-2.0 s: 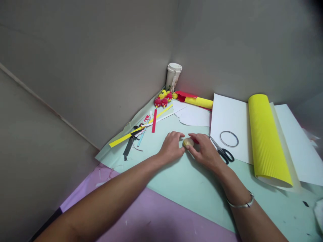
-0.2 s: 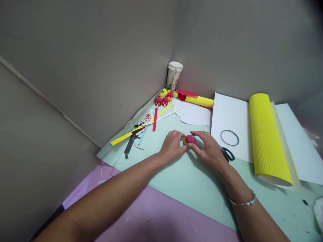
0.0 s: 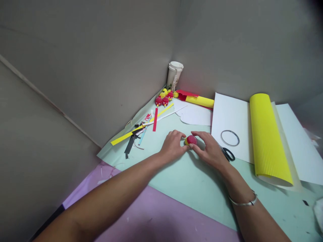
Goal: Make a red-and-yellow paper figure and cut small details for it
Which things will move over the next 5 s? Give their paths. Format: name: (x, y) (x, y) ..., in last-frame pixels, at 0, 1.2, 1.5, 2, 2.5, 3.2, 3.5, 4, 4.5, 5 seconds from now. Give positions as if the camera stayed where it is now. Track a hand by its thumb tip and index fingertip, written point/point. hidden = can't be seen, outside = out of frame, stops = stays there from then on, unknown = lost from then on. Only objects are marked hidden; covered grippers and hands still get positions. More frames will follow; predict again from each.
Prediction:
left hand: (190, 146)/(186, 138) (189, 145)/(186, 138) (190, 145)/(187, 139) (189, 145)/(186, 138) (189, 147)/(185, 137) (190, 148)/(186, 138) (190, 148)/(189, 137) stops
right hand: (192, 144)/(190, 134) (191, 144)/(189, 134) (191, 144)/(190, 134) (191, 145)/(189, 134) (193, 142)/(194, 131) (194, 143)/(193, 132) (192, 146)/(189, 134) (193, 145)/(191, 132) (193, 145)/(192, 133) (197, 141)/(198, 131)

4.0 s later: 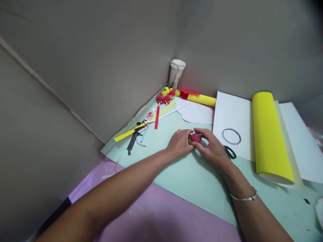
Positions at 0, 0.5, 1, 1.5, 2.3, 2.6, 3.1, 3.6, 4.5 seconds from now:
red paper dome: (195, 138) (194, 137) (198, 136) (203, 134) (205, 132) (199, 136) (195, 137) stops
left hand: (194, 144)/(195, 134) (194, 143)/(193, 134) (196, 146)/(193, 134) (195, 148)/(192, 134) (193, 150)/(191, 133) (191, 149)/(190, 133) (191, 147)/(190, 133) (191, 147)/(190, 134) (184, 143)/(187, 128)
right hand: (195, 142)/(193, 130) (195, 142)/(194, 130) (199, 139)/(199, 128) (202, 136)/(204, 128) (204, 135)/(205, 127) (199, 140)/(199, 130) (195, 143)/(195, 132) (194, 143)/(193, 132) (220, 128)/(213, 135)

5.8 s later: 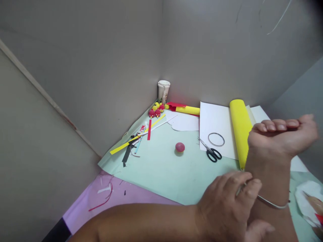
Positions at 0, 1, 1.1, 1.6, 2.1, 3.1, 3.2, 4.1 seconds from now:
red paper dome: (180, 147) (180, 147) (180, 147) (168, 176) (199, 137) (196, 140) stops
yellow paper dome: (179, 152) (179, 152) (179, 152) (179, 152) (182, 146) (181, 132) (181, 133) (180, 136)
left hand: (278, 233)/(262, 185) (164, 139)/(164, 139) (166, 141)/(165, 139) (176, 151)/(174, 140) (184, 155)/(182, 143) (184, 137)/(180, 132) (184, 137)/(180, 132) (184, 138)/(177, 143)
right hand: (304, 118)/(294, 128) (170, 185)/(164, 165) (166, 192)/(160, 173) (172, 183)/(165, 173) (203, 138)/(197, 131) (194, 141)/(195, 133) (192, 142)/(193, 133) (205, 133)/(209, 143)

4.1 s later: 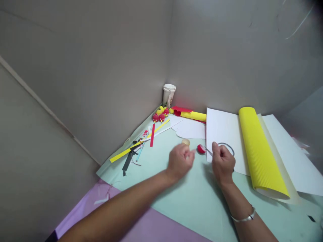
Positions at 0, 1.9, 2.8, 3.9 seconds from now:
white paper sheet with cutouts: (191, 128) (191, 128) (191, 128) (179, 121)
left hand: (189, 146)/(182, 152) (235, 219)/(223, 204) (234, 235)/(209, 223) (227, 227)/(220, 221)
right hand: (213, 143)/(217, 155) (178, 165)/(182, 178) (175, 165)/(185, 175) (175, 129)/(175, 125)

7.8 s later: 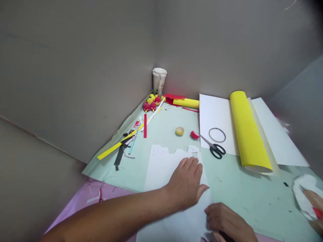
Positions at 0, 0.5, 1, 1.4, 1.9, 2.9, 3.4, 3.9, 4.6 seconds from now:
white paper sheet with cutouts: (172, 188) (178, 189) (178, 192) (179, 192) (179, 191) (178, 188) (196, 141) (207, 111) (204, 111)
left hand: (209, 187)/(203, 166) (210, 191)/(199, 167) (210, 192)/(200, 167) (208, 191)/(200, 167) (209, 191)/(201, 167) (207, 192)/(206, 187) (216, 214)/(207, 211) (217, 208)/(206, 203) (216, 209)/(212, 207)

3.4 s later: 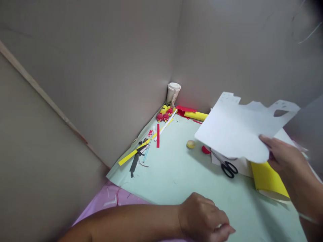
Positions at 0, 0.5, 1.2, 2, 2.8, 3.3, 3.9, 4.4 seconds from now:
white paper sheet with cutouts: (208, 155) (220, 126) stops
red paper strip: (158, 135) (158, 135) (159, 134) (169, 137) (171, 134) (180, 129) (185, 125) (198, 119)
left hand: (231, 237)/(220, 231) (232, 230)/(219, 223) (231, 231)/(226, 228) (237, 239)/(220, 228) (229, 217)/(219, 218) (213, 203)/(217, 188) (214, 206)/(217, 187) (217, 211)/(219, 189)

